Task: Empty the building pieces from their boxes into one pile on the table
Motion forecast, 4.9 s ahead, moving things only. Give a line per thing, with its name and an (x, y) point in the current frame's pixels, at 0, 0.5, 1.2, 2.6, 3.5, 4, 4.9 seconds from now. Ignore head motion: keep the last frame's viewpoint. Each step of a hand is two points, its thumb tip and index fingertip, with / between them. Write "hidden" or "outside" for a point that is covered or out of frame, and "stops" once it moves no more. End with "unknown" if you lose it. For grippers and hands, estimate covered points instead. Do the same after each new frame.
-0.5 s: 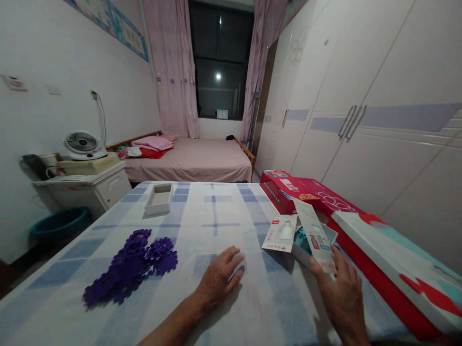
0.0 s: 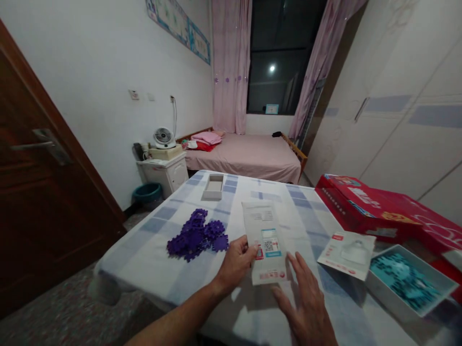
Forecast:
white packet with QR label: (265, 244) (266, 243) (259, 233) (230, 203) (230, 203) (230, 203) hidden
white card with bulb picture: (347, 253) (344, 252) (314, 229) (234, 192) stops
small white box: (408, 284) (408, 284) (408, 284) hidden (391, 279) (248, 234) (198, 207)
teal building pieces: (406, 279) (406, 279) (406, 279) hidden (391, 275) (253, 233) (199, 222)
left hand: (262, 245)/(265, 244) (265, 239)/(263, 235) (256, 232)/(259, 233) (210, 186)/(213, 188) (242, 272)/(253, 261) (190, 235)/(184, 225) (193, 231)/(191, 221)
right hand: (281, 284)/(293, 255) (365, 280)/(353, 260) (325, 218)/(325, 216) (290, 237)/(290, 231) (390, 304)/(386, 300) (267, 257)/(263, 262) (210, 238)/(214, 245)

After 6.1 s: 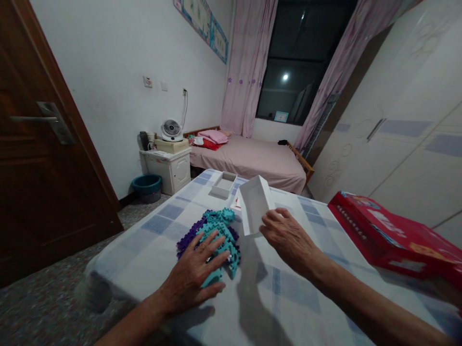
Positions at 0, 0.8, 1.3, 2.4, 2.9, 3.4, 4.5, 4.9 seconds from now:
white card with bulb picture: (238, 200) (238, 200) (247, 186) (240, 194) stops
small white box: (256, 205) (268, 193) (261, 189) stops
patterned shoebox lid: outside outside outside outside outside outside (348, 275) (350, 272)
left hand: (218, 271)/(228, 247) (190, 210)/(190, 208) (190, 212)/(190, 210) unknown
right hand: (267, 230)/(265, 235) (257, 208)/(256, 205) (246, 198)/(245, 196) outside outside unknown

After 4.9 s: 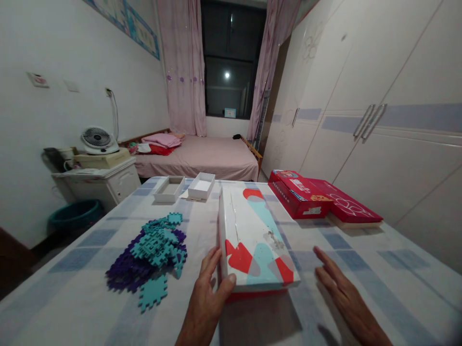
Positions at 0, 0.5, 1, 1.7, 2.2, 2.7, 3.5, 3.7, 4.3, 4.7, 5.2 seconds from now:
red shoebox base: (253, 292) (248, 246) (251, 239) (187, 236) (181, 227) (185, 224) (206, 212) (209, 210) (238, 191) stops
patterned shoebox lid: (254, 234) (293, 225) (274, 226) (209, 231) (209, 231) (209, 231) (209, 231) (209, 231) (209, 231) (209, 231) (331, 248)
lime green building pieces: hidden (243, 242) (248, 244) (212, 233) (192, 229) (189, 238) stops
left hand: (228, 275)/(222, 252) (274, 287)/(269, 251) (257, 291)/(249, 295) (196, 284)/(194, 258) (186, 291)/(170, 242) (187, 285)/(174, 240) (194, 339)/(201, 281) (203, 314)/(207, 280) (198, 266)/(202, 255) (191, 263)/(199, 255) (190, 265)/(199, 257)
right hand: (323, 272)/(316, 252) (314, 263)/(315, 258) unknown

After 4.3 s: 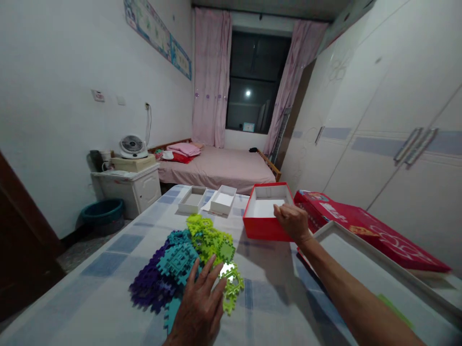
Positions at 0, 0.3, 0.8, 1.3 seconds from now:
patterned shoebox lid: (375, 288) (375, 288) (389, 310) (365, 308)
left hand: (223, 295)/(228, 282) (214, 290)/(223, 282) (212, 292)/(223, 284) (212, 293)/(223, 283)
right hand: (274, 206)/(280, 219) (267, 214)/(268, 218) outside outside/(436, 334)

